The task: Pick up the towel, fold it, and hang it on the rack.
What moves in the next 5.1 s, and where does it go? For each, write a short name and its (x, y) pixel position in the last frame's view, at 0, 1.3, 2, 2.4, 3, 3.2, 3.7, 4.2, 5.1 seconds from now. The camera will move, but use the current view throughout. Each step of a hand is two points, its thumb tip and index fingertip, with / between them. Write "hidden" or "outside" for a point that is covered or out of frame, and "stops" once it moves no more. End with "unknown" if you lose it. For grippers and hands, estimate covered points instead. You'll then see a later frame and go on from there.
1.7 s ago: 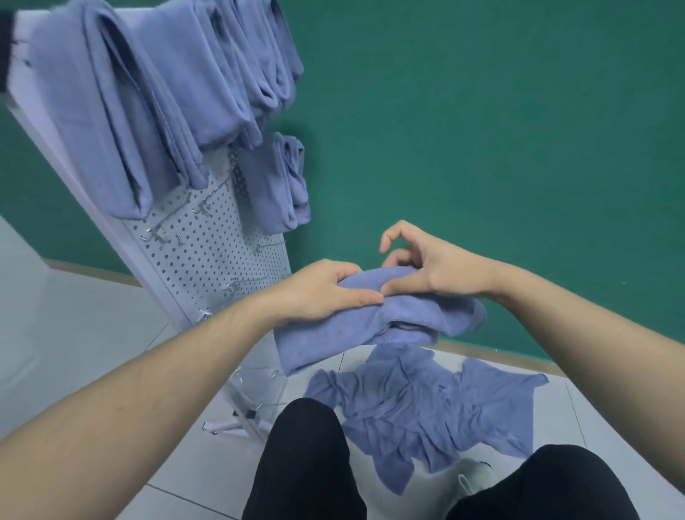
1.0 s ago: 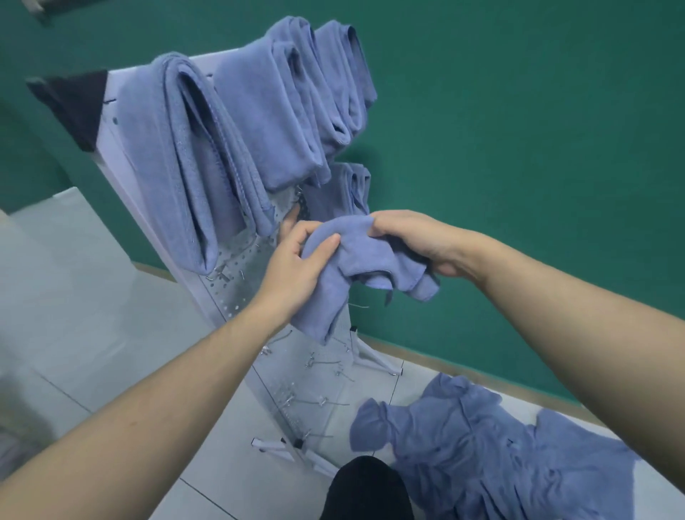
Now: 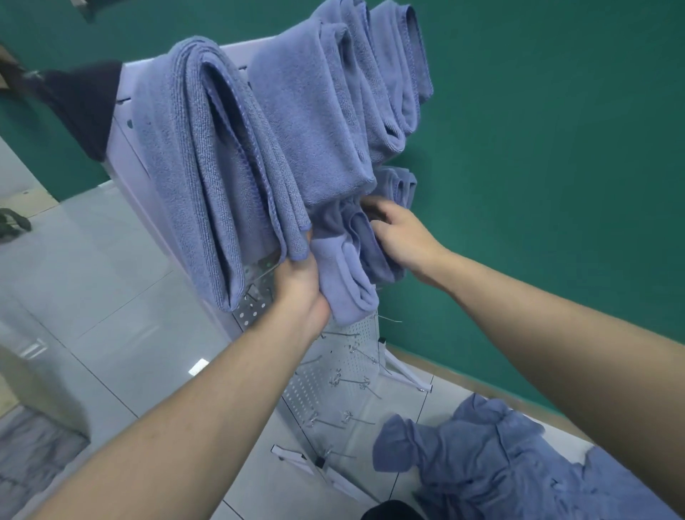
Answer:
blue towel: (345, 257) (328, 224) stops
blue towel: (492, 472) (492, 472) (492, 472) (492, 472) (492, 488) (495, 478) (526, 469) (554, 494) outside
left hand: (316, 229)/(326, 233) (369, 347)/(355, 288) (510, 439)/(504, 425) (493, 443)/(492, 432) (473, 454)/(472, 455) unknown
right hand: (367, 226)/(347, 210) (371, 296)/(373, 289) (590, 454)/(579, 440) (549, 467)/(542, 461) (496, 460)/(500, 460) (498, 445)/(498, 448) (531, 421)/(535, 424) (591, 436)/(591, 438) outside

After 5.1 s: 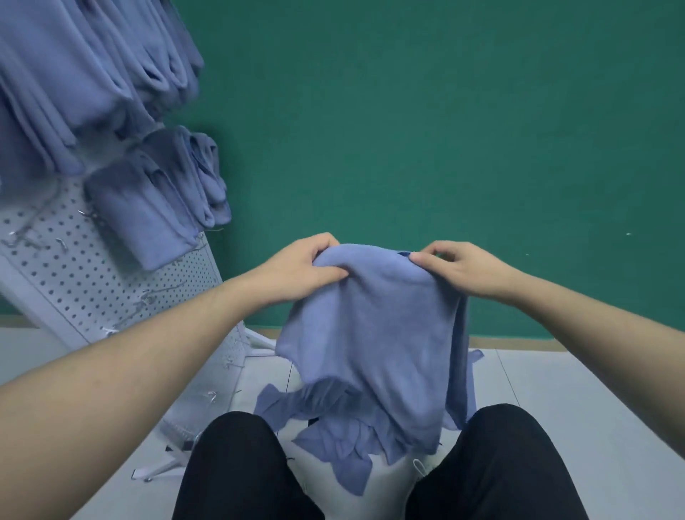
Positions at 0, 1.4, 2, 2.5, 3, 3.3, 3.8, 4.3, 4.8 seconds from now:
blue towel: (380, 338) (388, 330) (399, 333) (374, 335) (383, 324) (381, 351) (366, 394) (367, 408) (368, 416)
left hand: (344, 270)/(340, 266) (361, 275)/(354, 263) (331, 282)/(303, 277) (312, 272)/(304, 257) (299, 274)/(300, 254) (302, 293)/(313, 263) (353, 298)/(348, 266) (371, 309)/(371, 308) (351, 311)/(369, 309)
right hand: (410, 255)/(420, 271) (399, 208)/(390, 223) (442, 196)/(441, 214) (470, 198)/(460, 202) (460, 224)/(453, 229) (455, 248)/(456, 255) (383, 286)/(394, 296) (370, 306)/(370, 321) (383, 339)/(361, 309)

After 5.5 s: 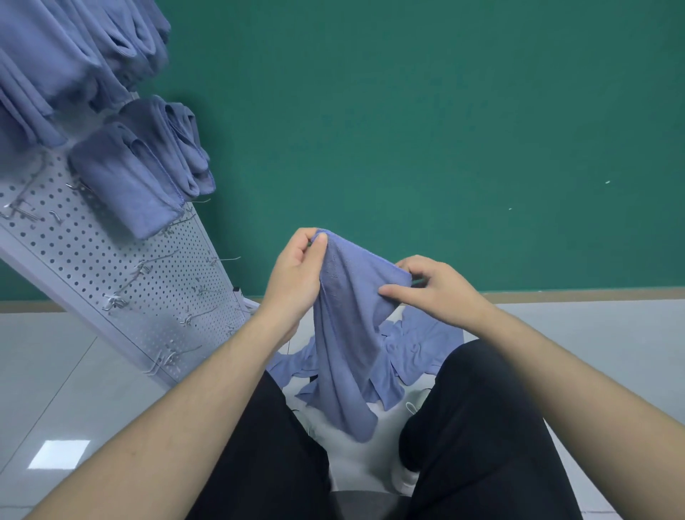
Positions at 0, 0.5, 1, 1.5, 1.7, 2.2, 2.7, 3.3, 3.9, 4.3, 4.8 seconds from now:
blue towel: (351, 322) (358, 324) (378, 330) (367, 351) (371, 353) (389, 363) (362, 350) (362, 350) (382, 350) (367, 370) (370, 340)
left hand: (321, 235)/(335, 246) (305, 233)/(317, 249) (364, 266)/(370, 262) (351, 277)/(365, 274) (355, 269)/(363, 264) (364, 297)/(369, 285) (347, 271)/(343, 254) (342, 274)/(341, 263) (351, 304)/(347, 281) (330, 273)/(338, 262) (336, 281)/(345, 263)
right hand: (379, 290)/(403, 293) (395, 255)/(391, 266) (403, 209)/(392, 218) (389, 290)/(381, 301) (401, 290)/(388, 283) (405, 271)/(394, 284) (402, 293)/(407, 251) (411, 269)/(401, 293) (405, 282)/(400, 287) (409, 265)/(435, 261) (414, 274)/(398, 242)

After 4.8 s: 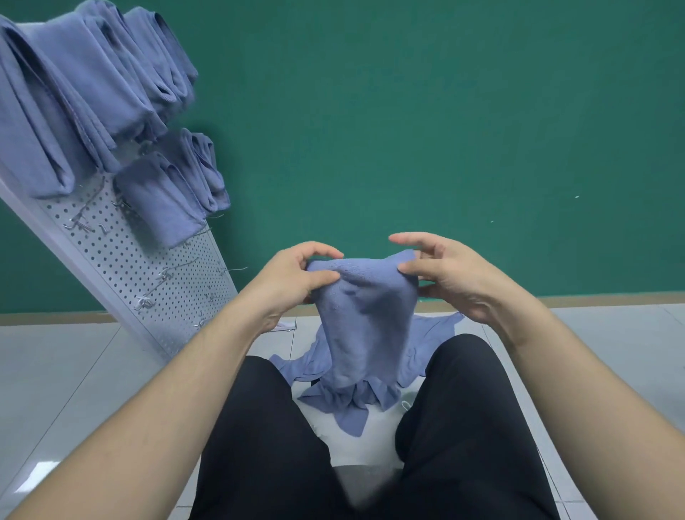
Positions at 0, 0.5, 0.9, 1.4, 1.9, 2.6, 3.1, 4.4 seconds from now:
blue towel: (365, 322) (371, 338) (373, 317) (373, 310) (362, 312) (364, 316) (364, 312) (313, 293)
left hand: (338, 276)/(344, 261) (345, 282)/(349, 255) (347, 281)/(352, 263) (347, 243)/(337, 253) (342, 238)/(327, 257) (362, 257)/(354, 257) (353, 249)/(360, 239) (234, 296)/(233, 271)
right hand: (398, 269)/(386, 245) (402, 260)/(389, 242) (400, 281)/(389, 259) (397, 229)/(392, 240) (369, 266)/(375, 245) (368, 260)/(376, 266) (381, 267)/(360, 246) (305, 284)/(340, 282)

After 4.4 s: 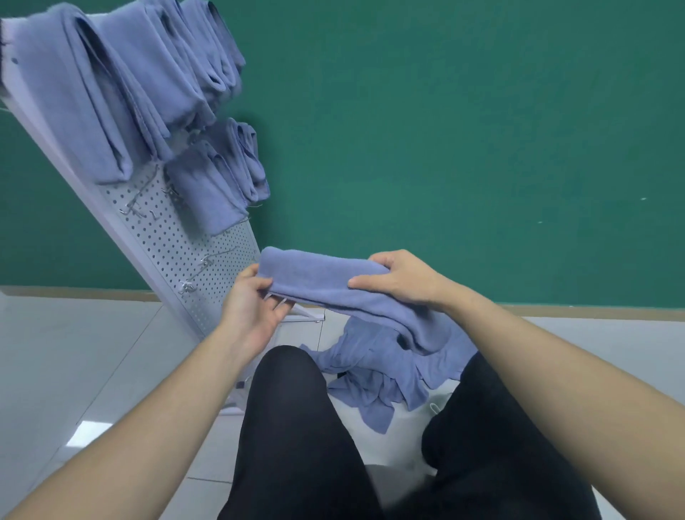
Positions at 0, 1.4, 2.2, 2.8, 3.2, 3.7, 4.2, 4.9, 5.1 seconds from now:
blue towel: (353, 289) (221, 224) (218, 232) (211, 231) (209, 234) (215, 239) (195, 208) stops
left hand: (274, 287)/(274, 262) (161, 179)/(159, 175) (141, 164)/(145, 162) (146, 167)/(151, 172) (150, 189)/(138, 165) (174, 224)/(145, 196) (242, 273)/(241, 264) (356, 298)/(358, 298) (359, 313)/(361, 312)
right hand: (347, 281)/(382, 281) (170, 175)/(178, 177) (153, 187)/(159, 191) (180, 174)/(166, 162) (185, 177)/(188, 193) (162, 195)/(174, 197) (249, 230)/(254, 228) (402, 292)/(402, 298) (405, 314)/(405, 318)

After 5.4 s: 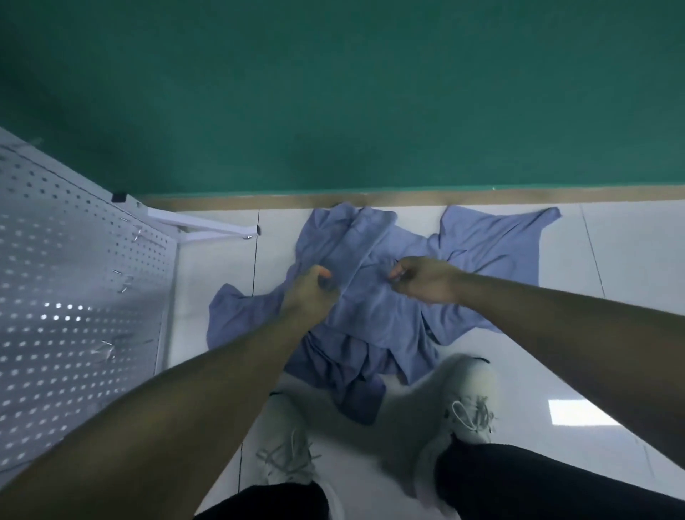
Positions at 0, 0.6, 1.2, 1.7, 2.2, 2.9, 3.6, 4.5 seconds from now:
blue towel: (342, 252) (345, 254) (373, 245) (396, 251) (386, 337) (366, 260) (385, 287) (399, 327)
left hand: (333, 289)/(325, 275) (337, 279)/(337, 272) (382, 248)/(413, 193) (485, 370)/(376, 235) (422, 374)/(387, 388) (239, 305)/(226, 246) (157, 270)/(170, 263) (409, 339)/(449, 329)
right hand: (389, 283)/(390, 279) (381, 270)/(376, 272) (409, 168)/(383, 200) (525, 402)/(448, 262) (465, 392)/(406, 332) (635, 260)/(623, 186) outside (461, 326)/(534, 368)

